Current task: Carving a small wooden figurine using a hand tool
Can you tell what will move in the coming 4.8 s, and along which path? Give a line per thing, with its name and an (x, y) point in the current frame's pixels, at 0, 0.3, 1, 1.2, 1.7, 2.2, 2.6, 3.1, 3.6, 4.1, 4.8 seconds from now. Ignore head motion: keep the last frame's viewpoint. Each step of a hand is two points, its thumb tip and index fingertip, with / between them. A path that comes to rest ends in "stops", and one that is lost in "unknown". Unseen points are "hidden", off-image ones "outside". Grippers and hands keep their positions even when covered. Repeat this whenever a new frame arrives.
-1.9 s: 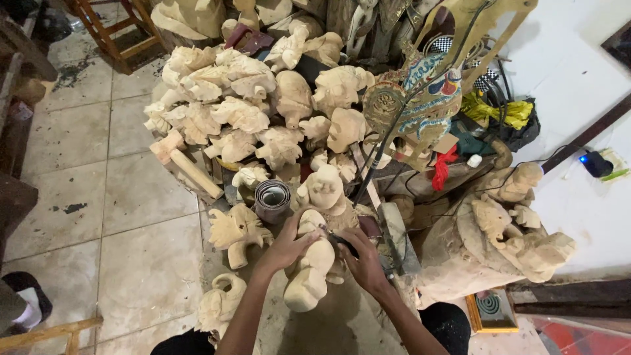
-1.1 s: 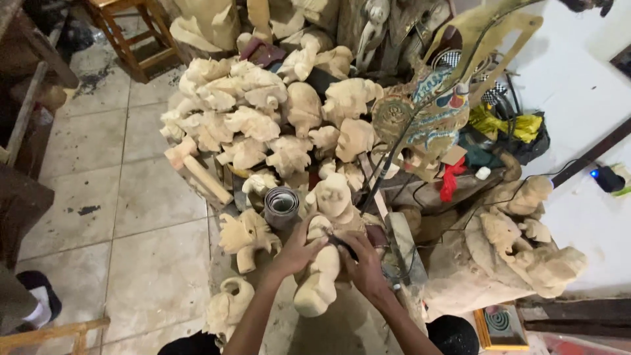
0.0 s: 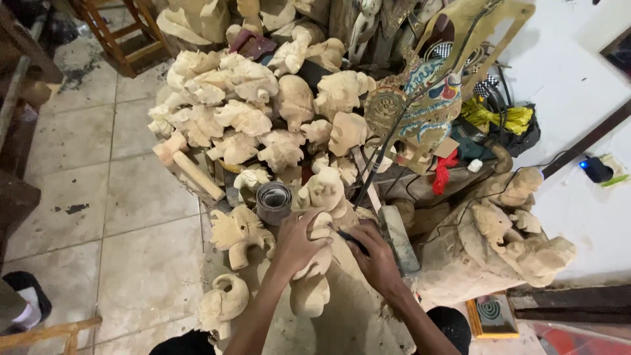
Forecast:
black rotary carving tool: (353, 242) (355, 238) (358, 232) (360, 234) (360, 230) (359, 229) (358, 227) (359, 230) (361, 239) stops
right hand: (348, 243)/(344, 228) (350, 239)/(345, 227) (355, 235)/(347, 227) (356, 235)/(347, 227) (357, 226)/(348, 224) (354, 227)/(345, 224) (357, 229)/(348, 226) (358, 230)/(346, 222) (355, 237)/(351, 227) stops

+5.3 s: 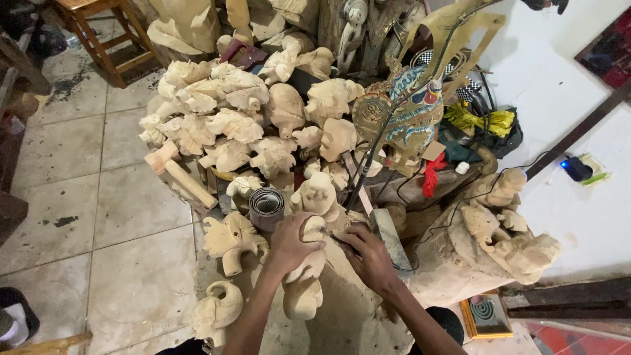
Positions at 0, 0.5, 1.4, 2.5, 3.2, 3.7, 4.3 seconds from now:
black rotary carving tool: (346, 244) (350, 238) (346, 238) (346, 234) (350, 233) (350, 235) (353, 230)
left hand: (324, 241)/(315, 212) (325, 244)/(318, 215) (327, 243)/(318, 215) (328, 244)/(312, 207) (331, 246)/(314, 208) (331, 245)/(315, 209) (337, 249)/(319, 212)
right hand: (342, 242)/(335, 234) (344, 239)/(338, 234) (345, 242)/(337, 239) (341, 234)/(328, 235) (347, 235)/(337, 231) (348, 238)/(340, 235) (351, 230)/(346, 233)

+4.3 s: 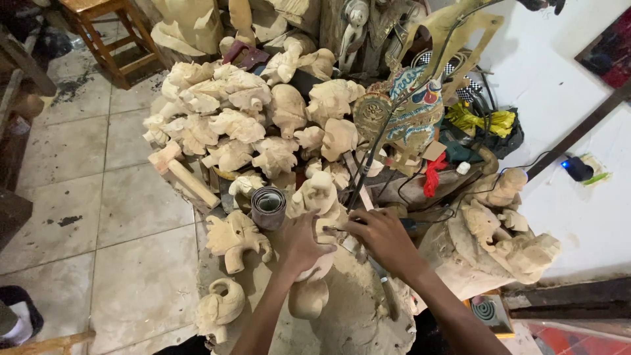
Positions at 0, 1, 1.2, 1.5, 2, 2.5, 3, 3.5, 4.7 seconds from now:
right hand: (352, 230)/(346, 232) (342, 233)/(341, 239) (341, 236)/(340, 239) (343, 237)/(341, 239) (341, 236)/(337, 237) (346, 235)/(341, 234) (348, 237)/(343, 238) (351, 236)/(344, 235) (345, 235)/(338, 233)

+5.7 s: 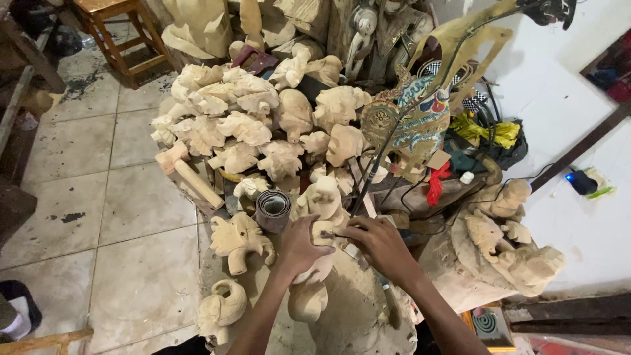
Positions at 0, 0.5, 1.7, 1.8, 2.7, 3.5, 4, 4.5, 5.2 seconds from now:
pale wooden figurine: (315, 269) (313, 269) (314, 262) (313, 260) (321, 259) (339, 257) (320, 252) (321, 246) (319, 241)
black rotary carving tool: (352, 237) (355, 243) (343, 277) (341, 281) (354, 267) (365, 249) (381, 243) (357, 246) (354, 243)
left hand: (334, 252)/(317, 216) (330, 247)/(319, 218) (329, 240)/(316, 224) (319, 239)/(311, 217) (304, 234)/(315, 239) (352, 267)/(345, 224) (331, 237)/(305, 203) (331, 226)/(309, 205) (321, 214)/(309, 197)
right hand: (347, 237)/(341, 237) (352, 244)/(346, 232) (324, 300)/(333, 262) (315, 315)/(329, 264) (338, 281)/(336, 239) (344, 258)/(349, 220) (376, 250)/(383, 241) (348, 250)/(356, 231) (350, 245)/(350, 232)

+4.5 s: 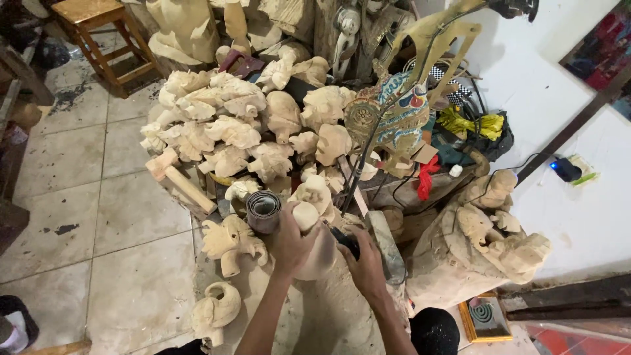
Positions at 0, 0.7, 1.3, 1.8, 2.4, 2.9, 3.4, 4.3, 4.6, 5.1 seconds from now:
left hand: (321, 225)/(298, 205) (310, 213)/(299, 197) (305, 208)/(299, 195) (305, 209)/(299, 195) (303, 207)/(299, 196) stops
right hand: (338, 247)/(346, 228) (341, 242)/(341, 230) (336, 242)/(337, 230) (336, 243)/(334, 229) (338, 238)/(335, 227) (338, 240)/(332, 227) (343, 236)/(341, 223) (335, 246)/(335, 233) (333, 250)/(333, 235) (333, 250)/(332, 238)

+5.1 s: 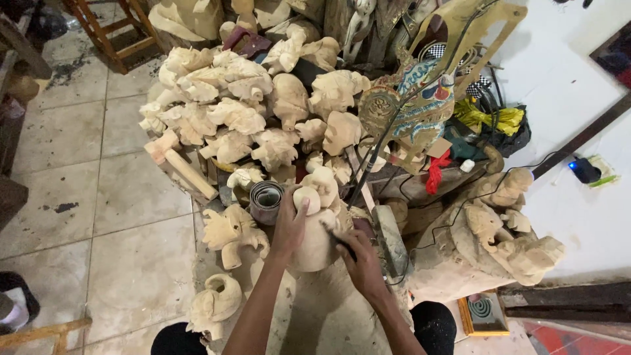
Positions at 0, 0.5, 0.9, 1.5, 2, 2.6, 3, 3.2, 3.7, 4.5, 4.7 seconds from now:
black rotary carving tool: (344, 244) (341, 242) (331, 244) (335, 239) (339, 242) (347, 244) (345, 249) (343, 253) (336, 241) (331, 254) (331, 238)
right hand: (338, 247)/(338, 234) (335, 245)/(334, 232) (328, 248)/(322, 233) (324, 241)/(318, 236) (333, 248)/(322, 243) (342, 249)/(335, 247) (338, 254)/(330, 252) (336, 256)/(332, 258) (325, 246)/(324, 247) (318, 253)/(319, 255) (322, 243)/(320, 243)

